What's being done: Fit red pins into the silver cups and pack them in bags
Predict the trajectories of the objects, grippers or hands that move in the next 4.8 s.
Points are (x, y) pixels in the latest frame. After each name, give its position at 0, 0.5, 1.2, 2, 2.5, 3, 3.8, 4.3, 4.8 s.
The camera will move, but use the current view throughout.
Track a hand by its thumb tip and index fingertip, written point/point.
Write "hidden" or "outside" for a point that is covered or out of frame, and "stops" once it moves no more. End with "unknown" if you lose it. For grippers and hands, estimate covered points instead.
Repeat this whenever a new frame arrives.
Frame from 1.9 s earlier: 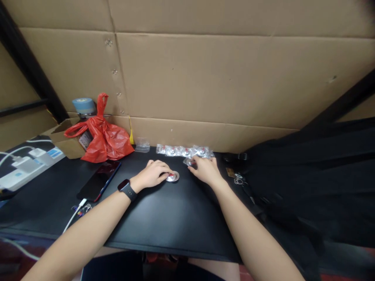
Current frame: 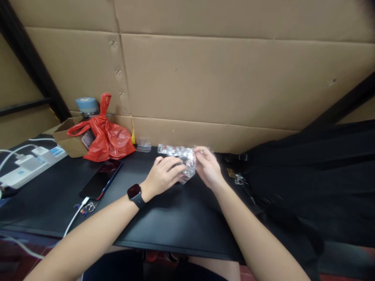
small clear plastic bag: (187, 165) (177, 160) (143, 148) hidden hidden hidden hidden hidden hidden
small clear plastic bag: hidden hidden (199, 155) (196, 156) (176, 176) (184, 160) (172, 152) (146, 148) hidden
stack of empty clear plastic bags: (144, 146) (144, 146) (144, 146) (154, 153) (144, 148) stops
left hand: (179, 174)/(185, 168) (169, 166)/(172, 168) (150, 155)/(151, 148) (157, 149)/(156, 150) (177, 164)/(178, 159) (174, 170)/(177, 155) (168, 160)/(171, 160) (149, 156)/(151, 153) (150, 157)/(153, 147)
right hand: (197, 152)/(193, 152) (184, 163)/(185, 156) (196, 160)/(194, 157) (193, 161)/(191, 158) (182, 165)/(182, 164) (196, 152)/(196, 153) (187, 157)/(187, 155) (180, 161)/(169, 154) (171, 151)/(169, 151)

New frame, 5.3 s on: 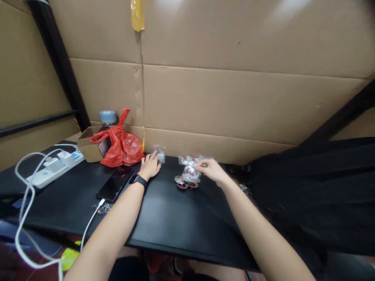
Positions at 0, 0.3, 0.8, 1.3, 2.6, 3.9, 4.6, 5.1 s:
small clear plastic bag: (191, 172) (195, 173) (177, 151) (159, 152) hidden hidden hidden hidden
small clear plastic bag: hidden hidden hidden hidden (188, 161) (201, 166) (196, 175) (202, 166)
left hand: (160, 164)/(159, 161) (160, 164)/(159, 162) (160, 164)/(159, 161) (158, 165)/(155, 155) (161, 165)/(163, 158) (163, 165)/(165, 157) (189, 178)/(190, 168) (188, 181)/(191, 179)
right hand: (191, 167)/(197, 171) (195, 164)/(200, 168) (178, 144)/(180, 146) (159, 149)/(160, 149) (191, 166)/(185, 158) (197, 168)/(206, 165) (197, 162)/(197, 166) (208, 156)/(206, 160)

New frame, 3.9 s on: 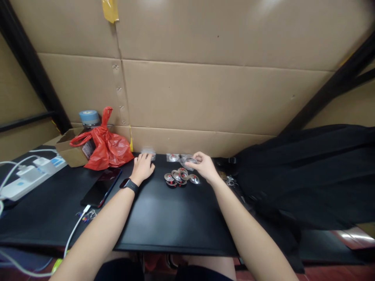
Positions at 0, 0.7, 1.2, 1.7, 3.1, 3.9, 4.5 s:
small clear plastic bag: (189, 162) (184, 172) (189, 163) (185, 171) (149, 153) hidden hidden
small clear plastic bag: hidden hidden hidden hidden (194, 161) (191, 163) (183, 170)
left hand: (152, 164)/(154, 156) (178, 176)/(179, 165) (177, 178)/(179, 177) (178, 176)/(187, 171) (148, 161)/(151, 160) (151, 162)/(152, 155) (178, 171)/(180, 170)
right hand: (185, 164)/(193, 161) (184, 159)/(185, 163) (194, 152)/(193, 156) (186, 157)/(186, 161) (200, 166)/(191, 160) (196, 167)/(191, 163) (182, 162)/(187, 165)

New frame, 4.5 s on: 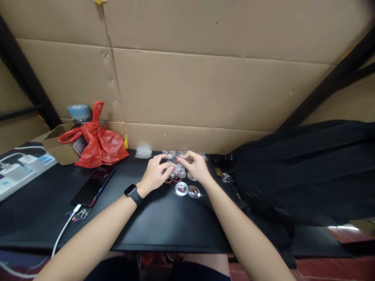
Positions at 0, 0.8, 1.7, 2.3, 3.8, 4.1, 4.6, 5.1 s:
small clear plastic bag: (178, 168) (185, 154) (151, 156) (137, 154) hidden hidden hidden hidden
small clear plastic bag: (202, 157) hidden (197, 156) (197, 157) stops
left hand: (173, 169)/(175, 167) (172, 171)/(172, 171) (151, 162)/(151, 164) (134, 163)/(136, 164) (148, 153)/(147, 155) (147, 156)/(148, 152) (147, 156)/(147, 152) (147, 157)/(153, 151)
right hand: (177, 160)/(182, 163) (193, 149)/(191, 151) (191, 155)/(193, 152) (195, 161)/(194, 155) (195, 163)/(192, 158) stops

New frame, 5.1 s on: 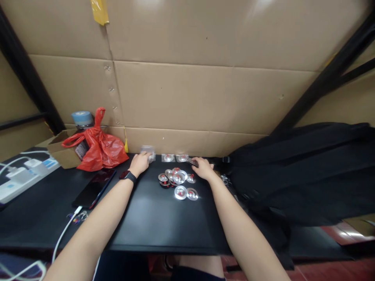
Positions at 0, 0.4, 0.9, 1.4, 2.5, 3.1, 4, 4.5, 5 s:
small clear plastic bag: (194, 162) (193, 162) (193, 163) (193, 162) (191, 160) (188, 171) (177, 171) (169, 169) (168, 169)
left hand: (146, 160)/(152, 155) (149, 158)/(151, 156) (153, 158)/(153, 156) (145, 157)/(148, 153) (145, 157)/(147, 153) (146, 157)/(148, 154) (144, 161)/(149, 157) (172, 189)/(177, 181) (165, 177)/(169, 178)
right hand: (193, 167)/(192, 161) (193, 167)/(191, 161) (194, 167)/(192, 162) (194, 167)/(192, 163) (196, 153)/(196, 153) (189, 161)/(188, 166) (181, 161)/(181, 161) (171, 164)/(171, 163) (171, 164)/(172, 159)

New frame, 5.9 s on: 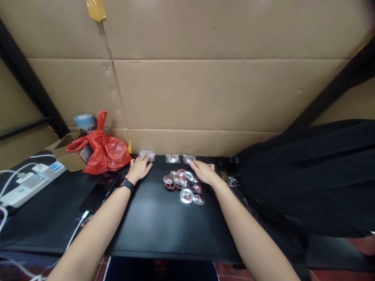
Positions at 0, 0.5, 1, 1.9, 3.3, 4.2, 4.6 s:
small clear plastic bag: (189, 159) (193, 161) (196, 164) (192, 166) (143, 154) hidden hidden
stack of empty clear plastic bags: (147, 155) (147, 155) (147, 155) (147, 155) (142, 157) (159, 160) (168, 167)
left hand: (152, 164)/(152, 159) (151, 165)/(152, 159) (151, 166)/(151, 162) (151, 166)/(151, 161) (145, 165)/(145, 156) (160, 163)/(161, 156) (165, 170)/(167, 156)
right hand: (190, 163)/(188, 164) (197, 167)/(192, 162) (200, 166)/(197, 163) (197, 159)/(197, 163) (146, 151)/(145, 149) (164, 164)/(164, 158) (169, 172)/(167, 164)

